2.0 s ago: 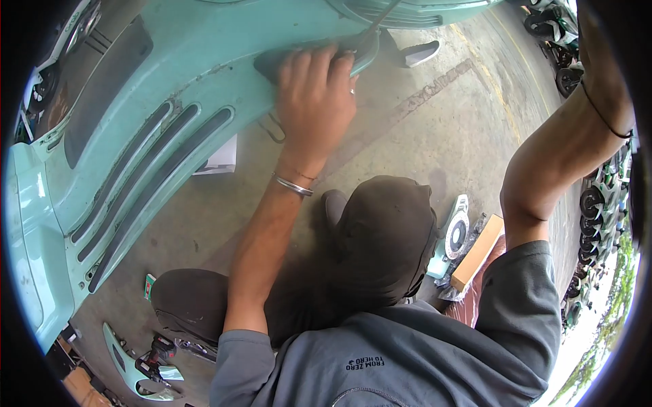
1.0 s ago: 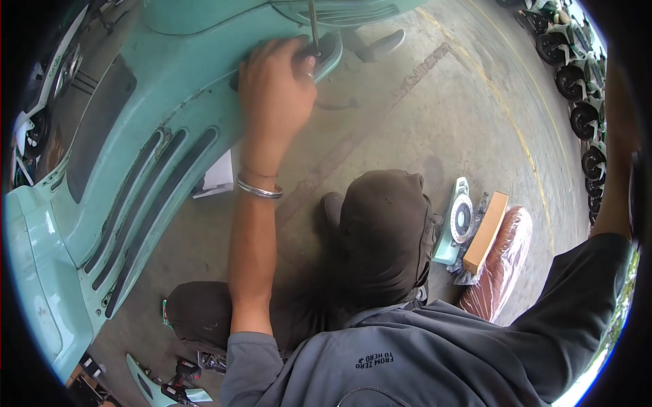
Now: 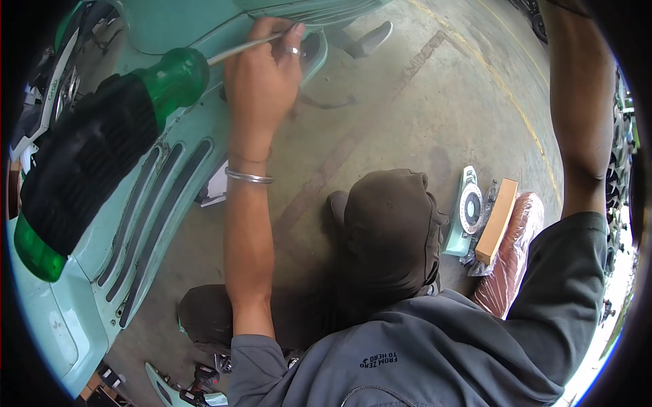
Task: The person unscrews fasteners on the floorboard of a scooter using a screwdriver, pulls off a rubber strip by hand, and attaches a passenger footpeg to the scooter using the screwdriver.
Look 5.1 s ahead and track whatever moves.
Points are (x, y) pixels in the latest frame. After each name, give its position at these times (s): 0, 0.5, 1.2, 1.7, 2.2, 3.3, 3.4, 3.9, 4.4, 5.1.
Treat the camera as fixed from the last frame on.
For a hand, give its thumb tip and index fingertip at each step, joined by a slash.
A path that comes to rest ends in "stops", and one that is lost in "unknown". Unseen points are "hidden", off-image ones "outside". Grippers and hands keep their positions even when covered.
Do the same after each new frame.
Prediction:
green and black screwdriver: (138, 117) (458, 89) (357, 50) (360, 52) (373, 56) (350, 69) (353, 70) (352, 74) (356, 74) (449, 26)
black passenger footpeg: (306, 56) (261, 82) (301, 55) (304, 53) (303, 52) (291, 79) (294, 79) (292, 88) (285, 84) (275, 79)
left hand: (304, 29)/(291, 33) (346, 82)/(341, 64) (316, 69)/(299, 50) (313, 71)/(290, 50) (304, 55)/(298, 52) (295, 60)/(301, 52) (296, 61)/(304, 50) (298, 61)/(297, 54) (309, 56)/(302, 53) (354, 97)/(350, 99)

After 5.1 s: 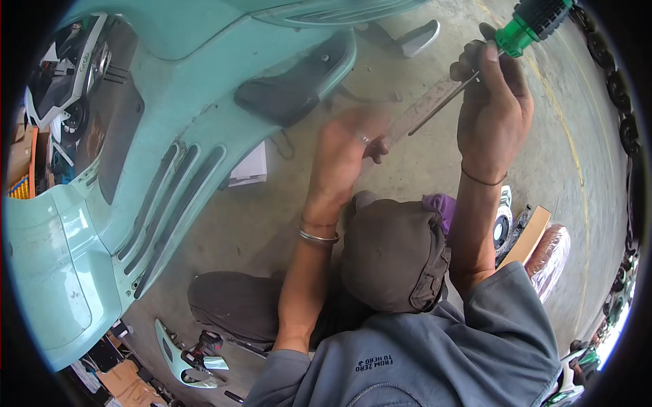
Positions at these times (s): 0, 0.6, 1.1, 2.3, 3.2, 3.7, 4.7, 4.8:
green and black screwdriver: (507, 45) hidden hidden outside outside outside outside outside
left hand: (381, 116)/(379, 113) (315, 95)/(308, 70) (333, 71)/(301, 64) (329, 74)/(315, 69) (329, 77)/(308, 63) (338, 74)/(306, 59) (338, 74)/(307, 60) (331, 76)/(304, 62)

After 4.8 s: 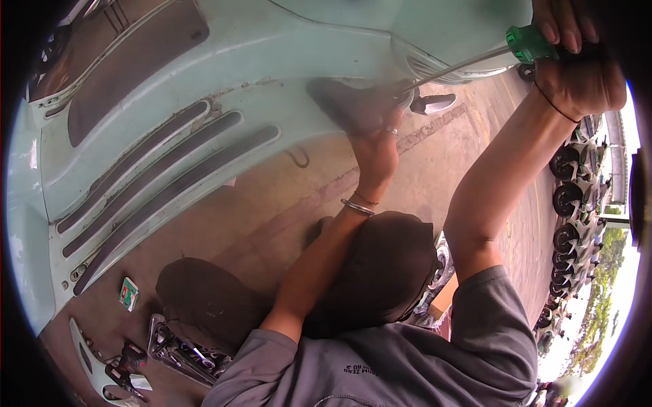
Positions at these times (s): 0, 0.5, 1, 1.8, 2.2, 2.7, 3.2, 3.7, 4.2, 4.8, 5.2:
green and black screwdriver: (514, 46) (533, 68) (518, 56) (530, 70) (518, 42) (520, 44) (513, 45) (518, 47) (513, 49) (509, 36) (514, 46)
black passenger footpeg: (354, 105) (351, 104) (347, 104) (344, 104) (342, 104) (340, 107) (337, 109) (343, 106) stops
left hand: (398, 111)/(374, 89) (401, 112)/(383, 91) (402, 113)/(385, 93) (400, 112)/(389, 96) (399, 109)/(383, 93) (397, 109)/(388, 95) (393, 108)/(384, 95) (400, 112)/(386, 95) (399, 113)/(375, 91) (398, 112)/(385, 97) (400, 112)/(385, 93)

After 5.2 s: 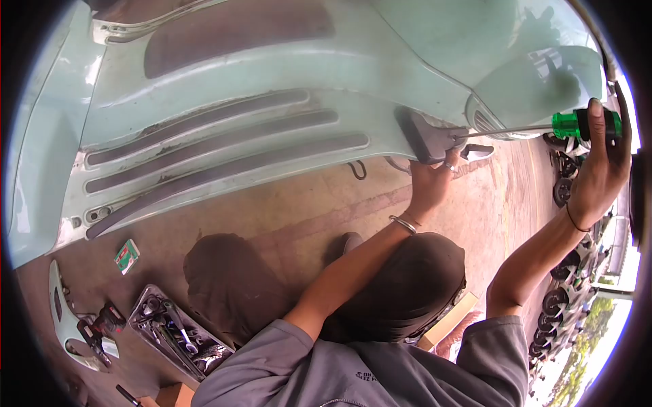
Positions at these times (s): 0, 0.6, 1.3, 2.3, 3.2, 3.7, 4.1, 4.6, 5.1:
green and black screwdriver: (556, 125) (556, 127) (551, 115) (570, 108) (607, 84) (606, 247) (588, 350) hidden hidden
left hand: (458, 153)/(448, 134) (455, 151)/(446, 135) (459, 154)/(447, 133) (442, 159)/(436, 145) (320, 271)/(300, 267) unknown
right hand: (598, 104)/(597, 93) (603, 93)/(603, 88) (611, 91)/(599, 77) (593, 66)/(590, 61) unknown

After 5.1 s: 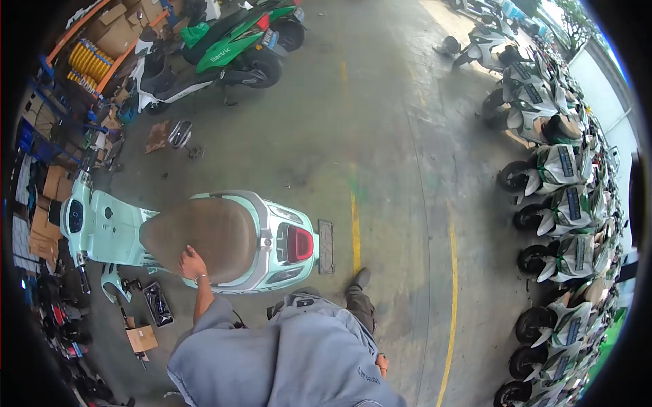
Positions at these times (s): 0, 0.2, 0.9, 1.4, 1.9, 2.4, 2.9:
green and black screwdriver: hidden hidden (412, 190) (367, 127) (281, 86) (167, 138) hidden
left hand: (189, 246)/(186, 256) (204, 252)/(197, 257) (208, 255)/(201, 260) (217, 252)/(212, 260) (219, 221)/(222, 238) (207, 214)/(209, 227) (214, 218)/(225, 228)
right hand: (375, 351)/(375, 353) (406, 316)/(408, 317) (396, 184)/(402, 184) (351, 125)/(355, 123) (261, 92)/(264, 90) (167, 142)/(164, 139) (153, 185)/(149, 189)

